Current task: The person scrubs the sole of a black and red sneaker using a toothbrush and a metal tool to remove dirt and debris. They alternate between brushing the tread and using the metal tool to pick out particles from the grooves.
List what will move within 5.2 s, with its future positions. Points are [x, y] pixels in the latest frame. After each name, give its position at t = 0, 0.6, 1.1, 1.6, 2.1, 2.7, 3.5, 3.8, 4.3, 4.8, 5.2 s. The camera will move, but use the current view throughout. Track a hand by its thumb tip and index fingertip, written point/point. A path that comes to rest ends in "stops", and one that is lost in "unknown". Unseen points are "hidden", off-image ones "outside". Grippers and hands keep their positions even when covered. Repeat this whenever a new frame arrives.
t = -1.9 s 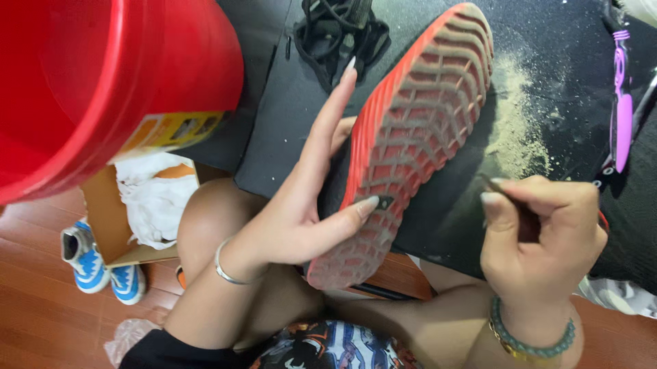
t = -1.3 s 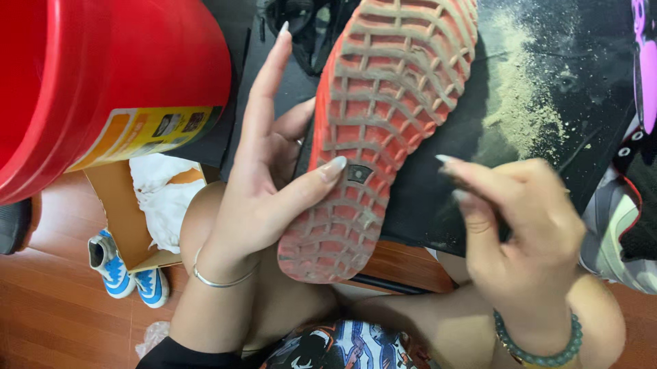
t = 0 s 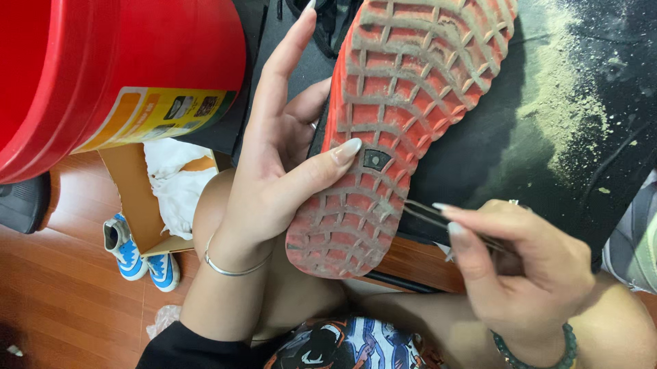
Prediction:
black and red sneaker: [395, 113] [396, 115] [393, 114] [348, 95] [337, 92] [391, 125] [419, 123] [421, 123] [417, 123] [425, 128] [401, 137]
metal tweezers: [454, 225] [434, 219] [451, 213] [446, 209] [469, 183] [539, 244] [488, 171] [483, 174] [493, 171] [529, 164] [636, 188]
left hand: [351, 152]/[305, 18] [357, 155]/[302, 19] [355, 154]/[296, 21] [303, 138]/[242, 10] [287, 133]/[222, 7] [358, 157]/[325, 35] [379, 181]/[371, 68] [380, 185]/[376, 72] [378, 188]/[376, 78] [379, 191]/[375, 87] [369, 187]/[348, 64]
right hand: [459, 215]/[462, 202] [466, 218]/[460, 213] [483, 220]/[473, 212] [460, 205]/[471, 201] [471, 195]/[486, 194] [523, 230]/[541, 235] [487, 164]/[483, 150] [473, 168]/[470, 149] [484, 159]/[479, 135] [497, 141]/[497, 130] [640, 183]/[629, 167]

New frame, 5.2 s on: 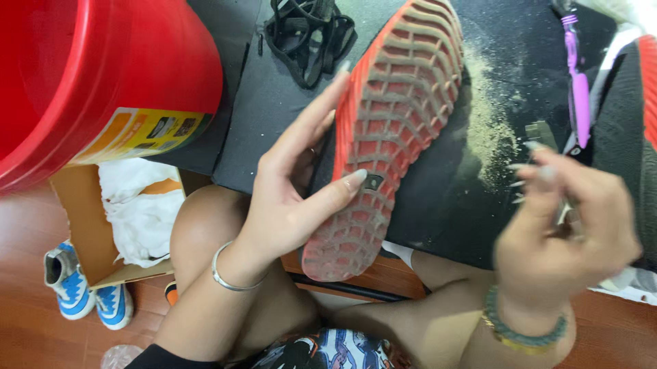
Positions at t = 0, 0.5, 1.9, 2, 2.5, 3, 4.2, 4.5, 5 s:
black and red sneaker: [384, 138] [359, 135] [299, 111] [300, 112] [302, 116] [304, 113] [301, 112] [299, 112] [301, 104]
metal tweezers: [549, 169] [601, 106] [546, 98] stops
purple and black toothbrush: [575, 64] [575, 64] [472, 235] [519, 216] [485, 235] [419, 243] [430, 233] [486, 206] [486, 206]
left hand: [359, 180]/[341, 82] [321, 164]/[288, 48] [246, 135]/[242, 35] [248, 135]/[243, 34] [249, 141]/[239, 38] [253, 141]/[242, 29] stops
right hand: [553, 170]/[545, 161] [596, 126]/[608, 114] [485, 225]/[493, 239] [520, 210]/[527, 228] [495, 236]/[503, 248] [442, 266]/[420, 224] [460, 259]/[439, 218] [497, 234]/[482, 193] [491, 241]/[476, 194]

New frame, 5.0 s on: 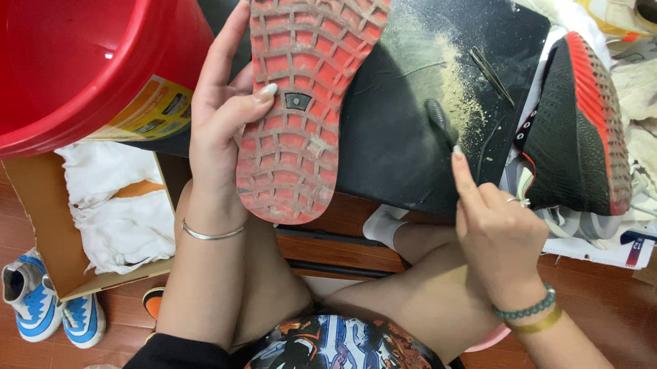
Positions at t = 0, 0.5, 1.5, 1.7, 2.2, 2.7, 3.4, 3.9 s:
black and red sneaker: [303, 76] [321, 94] [310, 90] [311, 84] [307, 92] [324, 110] [343, 101] [339, 105]
purple and black toothbrush: [459, 157] [412, 187] [476, 170] [456, 186] [452, 144] [399, 141] [399, 147] [437, 162]
left hand: [263, 104]/[246, 14] [292, 109]/[279, 32] [276, 108]/[275, 37] [277, 103]/[275, 27] [272, 105]/[268, 25] [306, 131]/[284, 44] [345, 133]/[315, 57] [333, 131]/[301, 42]
right hand: [465, 198]/[449, 157] [447, 216]/[419, 180] [482, 211]/[464, 174] [478, 219]/[455, 184] [458, 183]/[443, 144] [403, 180]/[404, 140] [402, 184]/[404, 144] [443, 190]/[443, 153]

